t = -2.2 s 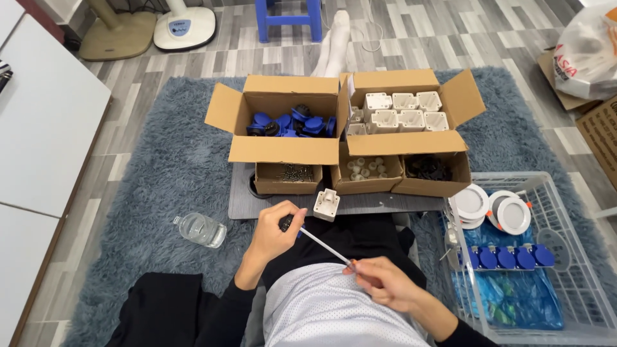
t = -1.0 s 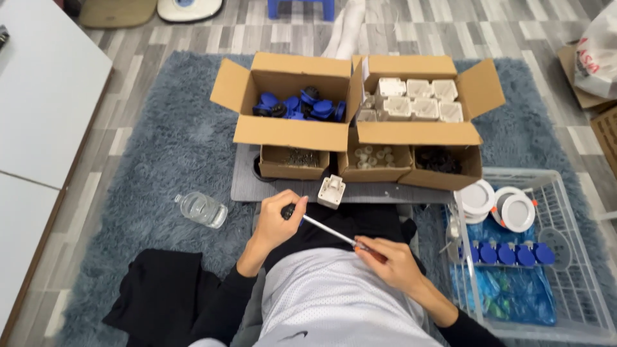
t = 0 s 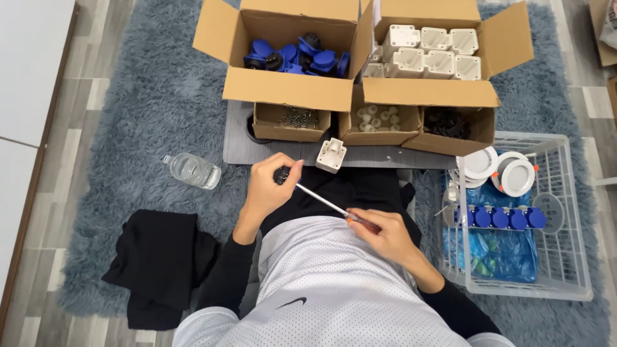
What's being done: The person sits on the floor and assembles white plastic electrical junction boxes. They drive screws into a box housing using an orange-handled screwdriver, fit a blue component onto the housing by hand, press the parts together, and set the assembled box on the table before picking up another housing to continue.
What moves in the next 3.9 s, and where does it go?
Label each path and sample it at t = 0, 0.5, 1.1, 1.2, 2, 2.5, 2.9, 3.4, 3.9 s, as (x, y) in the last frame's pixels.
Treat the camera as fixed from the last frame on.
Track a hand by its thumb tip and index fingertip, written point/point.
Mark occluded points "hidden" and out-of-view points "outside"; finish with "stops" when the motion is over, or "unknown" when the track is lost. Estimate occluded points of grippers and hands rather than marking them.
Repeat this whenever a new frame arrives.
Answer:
blue and black socket component: (283, 175) (290, 174) (284, 171) (285, 171) (281, 167) (287, 171) (283, 169) (291, 167) (325, 182)
left hand: (301, 162)/(296, 177) (306, 161)/(300, 178) (300, 155)/(295, 174) (300, 155)/(295, 173) (297, 150)/(294, 167) (300, 157)/(296, 175) (298, 155)/(295, 169) (312, 177)/(302, 151) (316, 167)/(334, 168)
right hand: (350, 225)/(349, 211) (352, 224)/(350, 209) (347, 222)/(340, 212) (346, 222)/(344, 208) (346, 224)/(342, 211) (347, 227)/(339, 217) (343, 213)/(340, 199) (349, 208)/(348, 197) (326, 204)/(333, 170)

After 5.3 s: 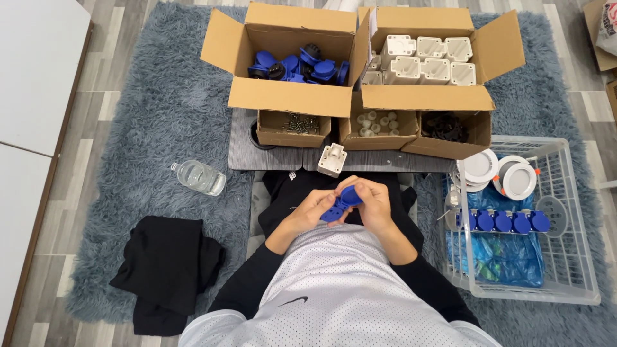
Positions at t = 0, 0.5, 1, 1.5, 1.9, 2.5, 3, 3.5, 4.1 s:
blue and black socket component: (343, 201) (332, 196) (328, 186) (329, 191) (328, 190) (337, 188) (333, 187) (334, 188) (330, 185)
left hand: (336, 192)/(347, 214) (324, 181)/(338, 176) (330, 184)/(334, 170) (341, 204)/(340, 175) (337, 207)/(339, 175) (339, 207)/(338, 170) (328, 188)/(335, 173) (338, 203)/(339, 179) (335, 201)/(331, 170)
right hand: (358, 181)/(344, 194) (318, 206)/(330, 178) (323, 202)/(337, 173) (334, 193)/(338, 175) (333, 196)/(334, 181) (345, 188)/(345, 168) (337, 195)/(339, 183) (339, 192)/(341, 171) (338, 193)/(340, 171)

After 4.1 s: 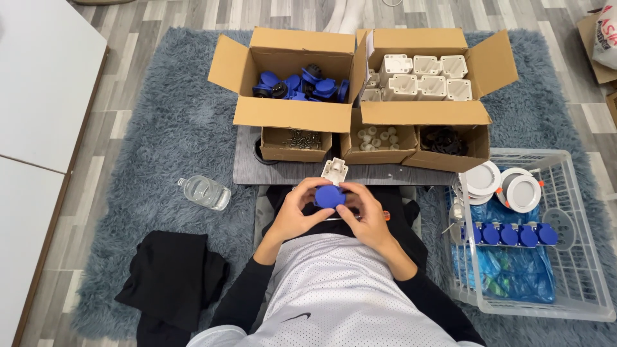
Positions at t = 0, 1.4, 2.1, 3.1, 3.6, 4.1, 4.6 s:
blue and black socket component: (330, 197) (328, 200) hidden hidden hidden hidden (290, 81)
white plastic junction box housing: (335, 172) (335, 172) (335, 172) (339, 181) (344, 190) stops
right hand: (338, 205)/(340, 183) (330, 212)/(339, 181) (341, 213)/(343, 197) (382, 190)/(384, 188) (344, 187)/(342, 182) (345, 181)/(340, 179) (343, 180)/(337, 179)

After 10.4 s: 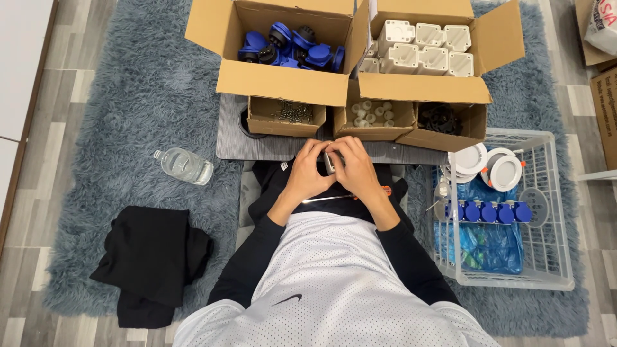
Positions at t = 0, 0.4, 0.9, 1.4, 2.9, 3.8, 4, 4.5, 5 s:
right hand: (331, 152)/(328, 151) (344, 148)/(343, 143) (331, 154)/(329, 150) (333, 150)/(330, 149) stops

